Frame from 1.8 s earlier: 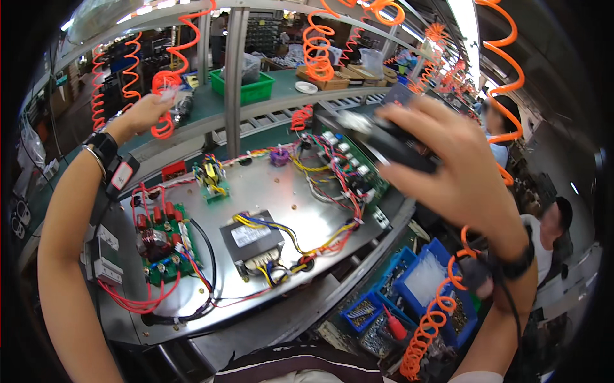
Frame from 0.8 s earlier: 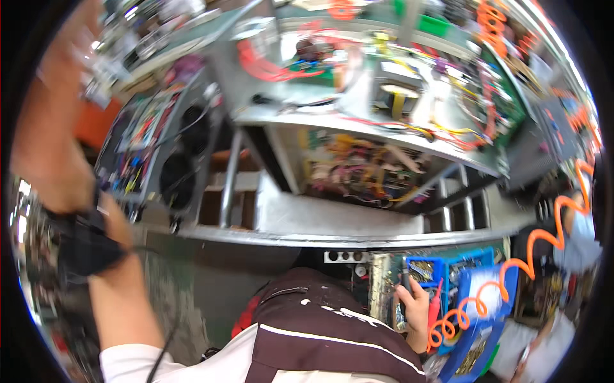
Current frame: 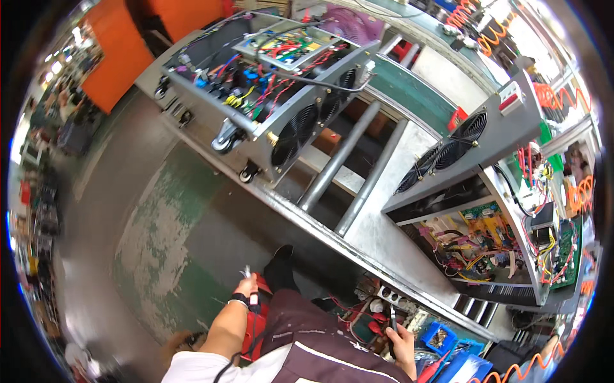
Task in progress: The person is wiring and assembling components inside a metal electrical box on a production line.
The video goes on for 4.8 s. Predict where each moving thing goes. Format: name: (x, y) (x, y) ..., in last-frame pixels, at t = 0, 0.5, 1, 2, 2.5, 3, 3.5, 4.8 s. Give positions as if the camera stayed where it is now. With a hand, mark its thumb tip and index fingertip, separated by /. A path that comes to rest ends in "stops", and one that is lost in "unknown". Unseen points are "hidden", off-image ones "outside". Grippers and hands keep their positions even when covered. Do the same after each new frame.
black-handled wire cutters: (393, 324) (344, 321) (352, 340) outside stops
gray work glove: hidden hidden outside outside outside (437, 336) (442, 313) (444, 371)
left hand: (254, 273)/(254, 280) (261, 198)/(273, 196) (265, 240)/(261, 246) (337, 265)/(334, 267) (401, 348)/(408, 340) (388, 318)/(397, 306) (384, 320)/(400, 318) (387, 281)/(390, 284)
right hand: (387, 330)/(387, 324) (335, 334)/(339, 332) (338, 342)/(340, 338) outside outside (393, 314)/(381, 312) (391, 297)/(382, 301) (397, 293)/(390, 300)

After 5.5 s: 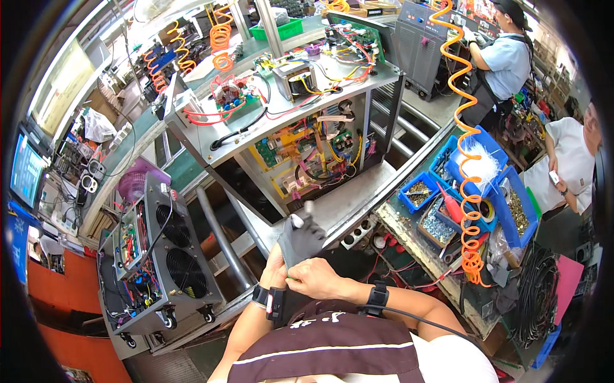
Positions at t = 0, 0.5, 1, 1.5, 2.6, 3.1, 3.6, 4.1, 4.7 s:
gray work glove: (300, 239) (301, 249) (318, 201) (284, 173) (285, 163) (289, 160) (321, 188) (310, 161) (312, 186)
gray work glove: (500, 270) (500, 270) (500, 270) (504, 257) (511, 284) (518, 277) (521, 272) (500, 252) (421, 246)
left hand: (292, 221)/(311, 220) (306, 231)/(315, 222) (322, 178)/(321, 180) (286, 156)/(289, 152) (300, 155)/(289, 131) (306, 152)/(298, 133) (333, 162)/(326, 161) (302, 127)/(307, 137) (316, 159)/(323, 165)
right hand: (290, 281)/(298, 280) (294, 293)/(305, 291) (337, 258)/(345, 260) (508, 260)/(509, 258) (512, 288)/(516, 292) (527, 282)/(529, 287) (536, 278)/(537, 274) (520, 255)/(520, 244) (444, 247)/(443, 236)

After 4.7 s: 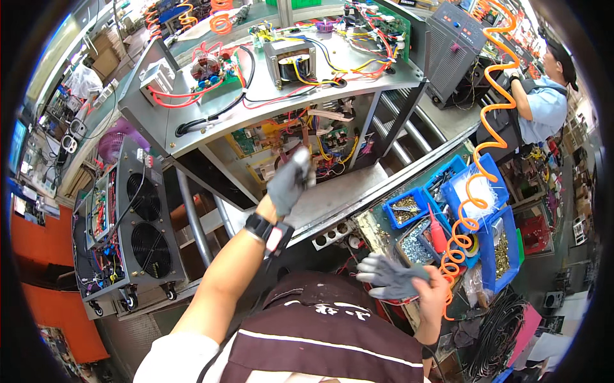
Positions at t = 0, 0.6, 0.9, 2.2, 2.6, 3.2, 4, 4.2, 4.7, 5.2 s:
gray work glove: (290, 182) (301, 194) (297, 190) (275, 196) (278, 185) (270, 172) (293, 221) (318, 258) (287, 260) (298, 264)
gray work glove: (393, 278) (368, 287) (380, 286) (367, 275) (379, 272) (383, 271) (388, 260) (353, 258) (323, 256) (329, 235)
left hand: (300, 153)/(307, 160) (307, 180)/(305, 181) (306, 178)/(302, 178) (280, 180)/(274, 184) (294, 172)/(273, 165) (294, 155)/(283, 165) (315, 213)/(309, 215) (344, 252)/(341, 260) (313, 257)/(310, 262) (322, 276)/(316, 271)
right hand: (417, 283)/(419, 270) (376, 291)/(378, 285) (389, 291)/(391, 285) (383, 279)/(386, 272) (387, 274)/(391, 267) (386, 271)/(390, 266) (382, 259)/(387, 253) (340, 264)/(345, 255) (334, 262)/(339, 249) (330, 270)/(323, 231)

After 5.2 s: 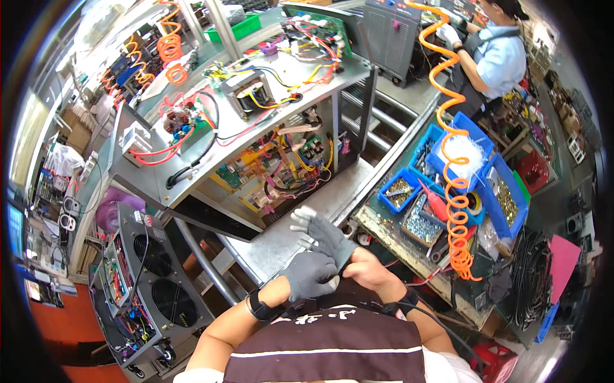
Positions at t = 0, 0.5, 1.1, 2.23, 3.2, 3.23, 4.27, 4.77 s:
gray work glove: (311, 275) (313, 237) (281, 245) (297, 261) (284, 216) (269, 205) (118, 189) (118, 354)
gray work glove: (324, 237) (309, 221) (289, 200) (318, 217) (383, 188) (388, 187) (382, 81) (381, 81)
left hand: (336, 279)/(330, 276) (339, 246)/(332, 244) (311, 232)/(295, 236) (323, 265)/(319, 259) (309, 224)/(314, 216) (298, 206)/(305, 196) (123, 173)/(123, 156) (180, 374)/(215, 380)
right hand: (342, 271)/(324, 237) (329, 244)/(316, 233) (302, 206)/(288, 202) (310, 192)/(291, 190) (370, 167)/(362, 161) (381, 163)/(372, 157) (366, 67)/(361, 51) (366, 66)/(361, 52)

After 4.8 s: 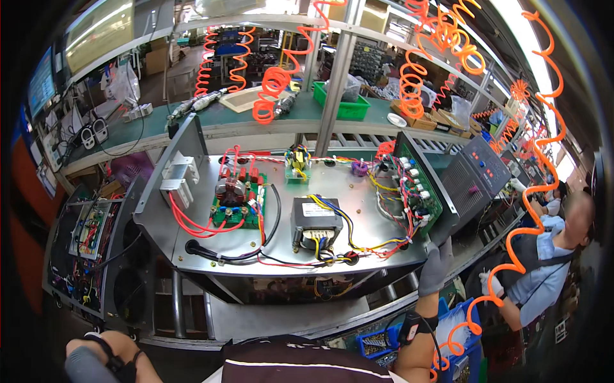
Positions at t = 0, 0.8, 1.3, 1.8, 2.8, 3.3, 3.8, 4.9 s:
gray work glove: (86, 368) hidden hidden (147, 193) (173, 230) (199, 199) hidden (186, 197)
gray work glove: (435, 265) (425, 255) (431, 256) (433, 258) (442, 262) (434, 256) (441, 253) (440, 255)
left hand: outside (282, 278)/(308, 295) (221, 221)/(239, 213) (151, 208)/(154, 201) (190, 220)/(193, 221) (200, 210)/(206, 209) unknown
right hand: (433, 245)/(438, 227) (419, 243)/(435, 222) (429, 243)/(439, 225) (436, 241)/(437, 237) (447, 244)/(448, 236) (435, 243)/(440, 230) (443, 239)/(445, 235) (442, 239)/(442, 236)

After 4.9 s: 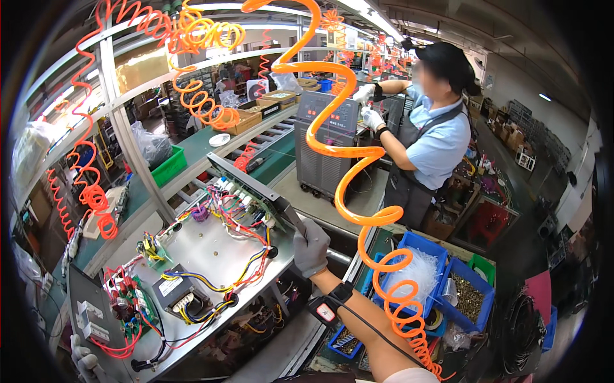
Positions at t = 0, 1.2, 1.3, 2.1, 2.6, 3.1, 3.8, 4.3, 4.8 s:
gray work glove: (85, 360) (85, 359) (85, 360) (102, 375) stops
gray work glove: (311, 247) (312, 245) (313, 244) (328, 236) (334, 232) (333, 234) (329, 234) (324, 234) (322, 232)
left hand: (87, 359)/(92, 357) (87, 357)/(92, 356) (88, 356)/(93, 355) (103, 363)/(105, 366) (102, 360)/(105, 362) (104, 359)/(107, 364) (104, 360)/(105, 363) (102, 359)/(104, 361) (106, 356)/(105, 361)
right hand: (301, 232)/(299, 228) (302, 227)/(300, 223) (303, 226)/(301, 222) (318, 219)/(314, 213) (324, 216)/(321, 207) (322, 215)/(319, 210) (319, 215)/(317, 214) (315, 216)/(314, 210) (312, 214)/(312, 204)

